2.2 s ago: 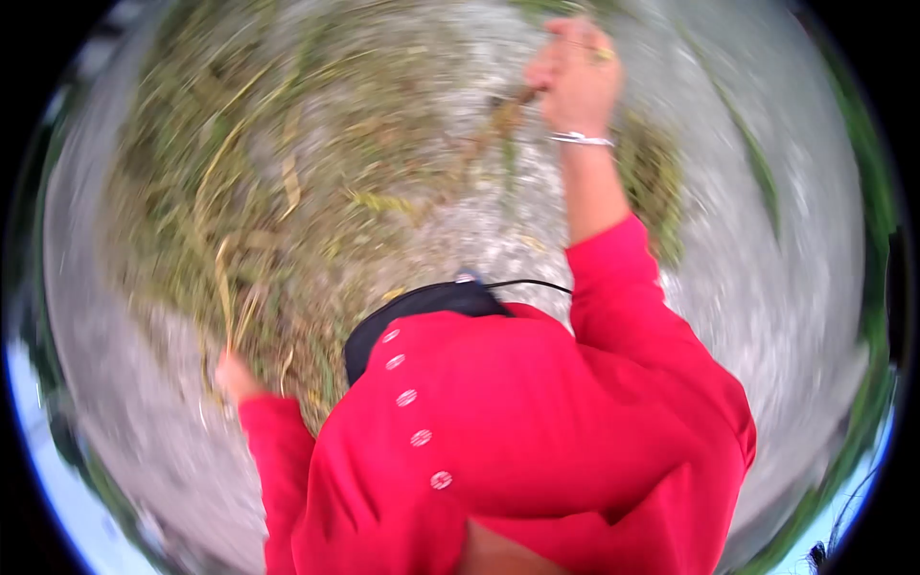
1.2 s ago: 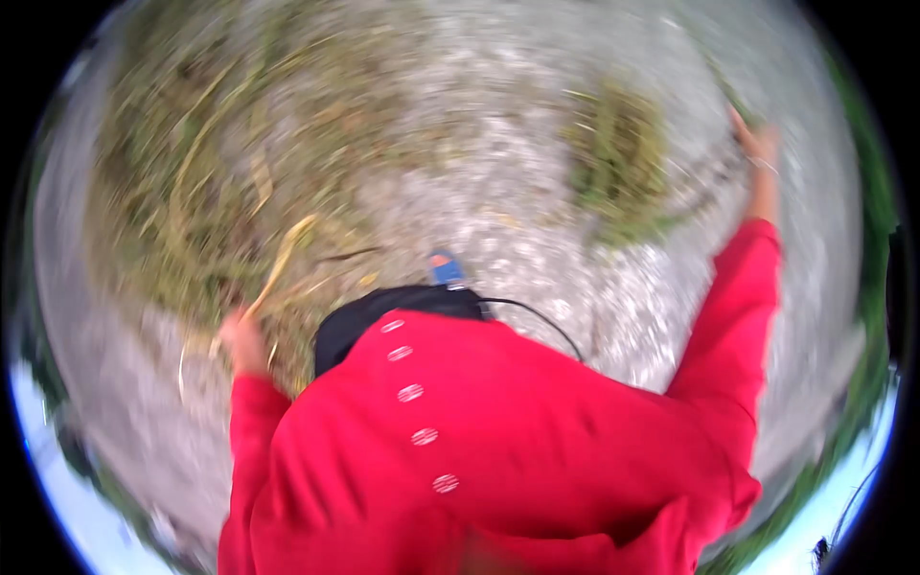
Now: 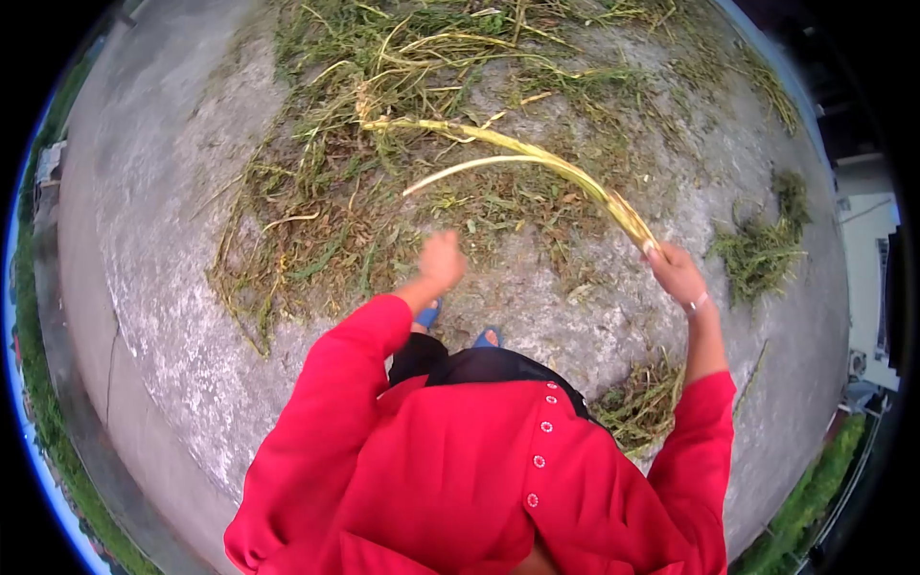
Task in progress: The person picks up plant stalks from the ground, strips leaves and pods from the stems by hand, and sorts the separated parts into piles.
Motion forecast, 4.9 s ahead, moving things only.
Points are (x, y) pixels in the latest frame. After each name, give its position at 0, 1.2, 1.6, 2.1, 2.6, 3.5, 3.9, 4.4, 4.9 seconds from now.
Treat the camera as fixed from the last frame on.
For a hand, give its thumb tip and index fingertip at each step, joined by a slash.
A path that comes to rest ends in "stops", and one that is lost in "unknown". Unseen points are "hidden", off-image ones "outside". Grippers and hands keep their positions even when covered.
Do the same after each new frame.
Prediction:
thick yellow-green stalk: (532, 151) (570, 206) (616, 265) (637, 338) (627, 340) (572, 343) (555, 300) (631, 178) (692, 193)
left hand: (468, 259)/(462, 235) (543, 191)/(542, 187) (545, 276)/(629, 256) (529, 100)/(528, 77) (545, 183)/(531, 165) (480, 232)/(472, 221) (477, 247)/(464, 243) (610, 192)/(595, 196) (612, 135)/(598, 133)
right hand: (647, 254)/(644, 264) (629, 357)/(664, 343) (629, 352)/(644, 372) (634, 432)/(647, 440) (640, 425)/(642, 427) (586, 435)/(590, 439) (547, 418)/(544, 424) (618, 256)/(607, 280) (685, 297)/(694, 299)

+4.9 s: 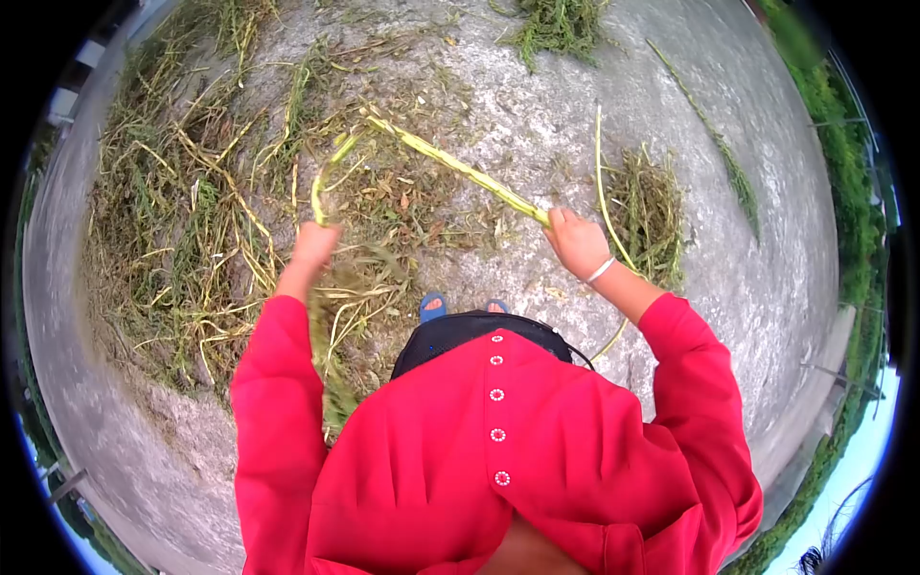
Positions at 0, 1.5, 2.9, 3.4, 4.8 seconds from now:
thick yellow-green stalk: (438, 155) (518, 278) (418, 178) (481, 210) (668, 273)
left hand: (337, 229)/(331, 239) (373, 239)/(352, 222) (467, 194)/(459, 196) (343, 235)/(340, 231) (228, 89)/(243, 111)
right hand: (549, 237)/(559, 224) (591, 313)/(613, 297) (462, 260)/(465, 253) (611, 177)/(624, 183) (645, 306)/(641, 315)

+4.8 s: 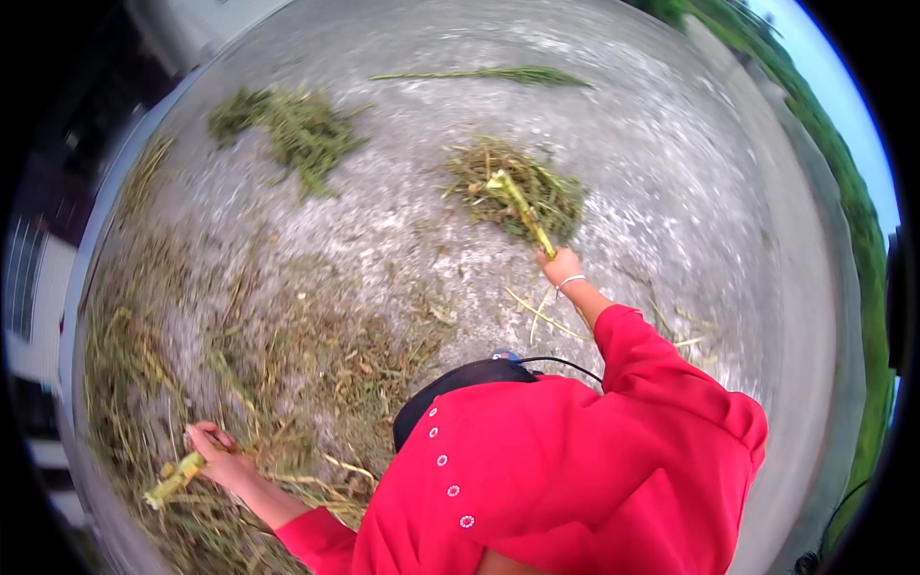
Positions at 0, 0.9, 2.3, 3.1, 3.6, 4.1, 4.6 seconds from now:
thick yellow-green stalk: (526, 216) (708, 398) hidden hidden hidden (619, 477) (619, 477)
leafy stalk top with pods: (184, 471) (408, 201) (485, 163) (485, 163) hidden hidden hidden
thin branched stalk: hidden hidden hidden (385, 501) (385, 501) (385, 501) (422, 529)
left hand: (186, 428)/(204, 431) (372, 149)/(386, 178) (488, 168)/(480, 172) (541, 493)/(546, 491) (598, 525)/(601, 520) (623, 491)/(626, 484) (600, 483)/(604, 474)
right hand: (540, 254)/(549, 259) (704, 356)/(710, 356) (576, 144)/(579, 124) (517, 242)/(516, 237) (418, 434)/(416, 427) (387, 489)/(382, 483) (398, 512)/(398, 504)

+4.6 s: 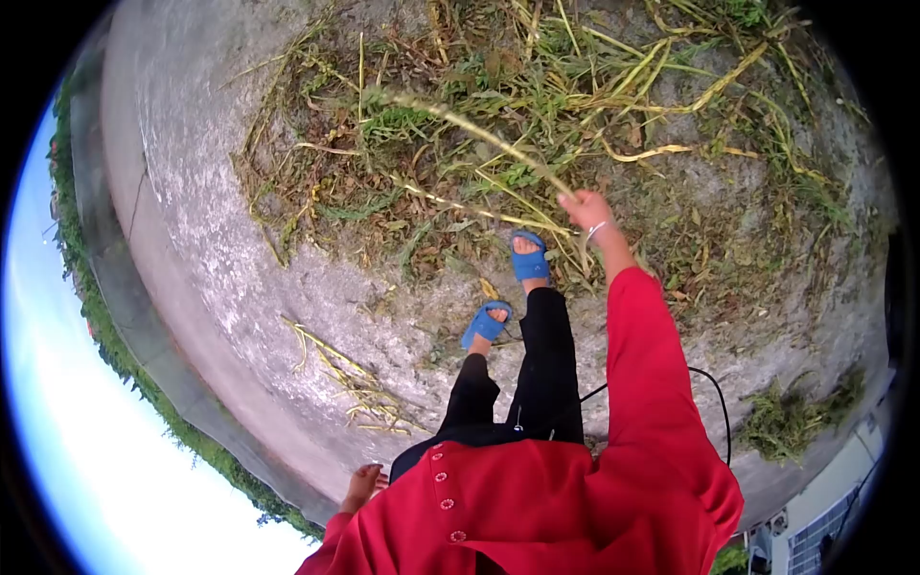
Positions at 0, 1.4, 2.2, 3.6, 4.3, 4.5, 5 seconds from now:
thin branched stalk: (489, 138) outside outside (623, 553) (610, 553) (606, 553) (619, 541)
left hand: (377, 465)/(380, 464) outside outside outside outside outside outside
right hand: (561, 198)/(569, 208) outside outside outside outside outside (640, 565)/(633, 555)

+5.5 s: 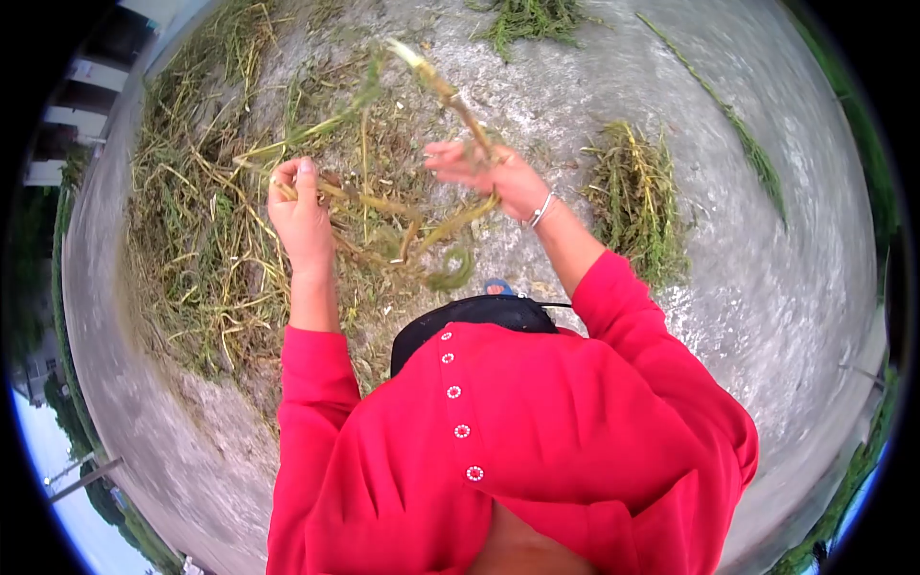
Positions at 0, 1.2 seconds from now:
thin branched stalk: (402, 213) (397, 289)
left hand: (310, 165)/(318, 164) (228, 235)/(246, 261)
right hand: (468, 157)/(447, 149) (536, 196)/(541, 199)

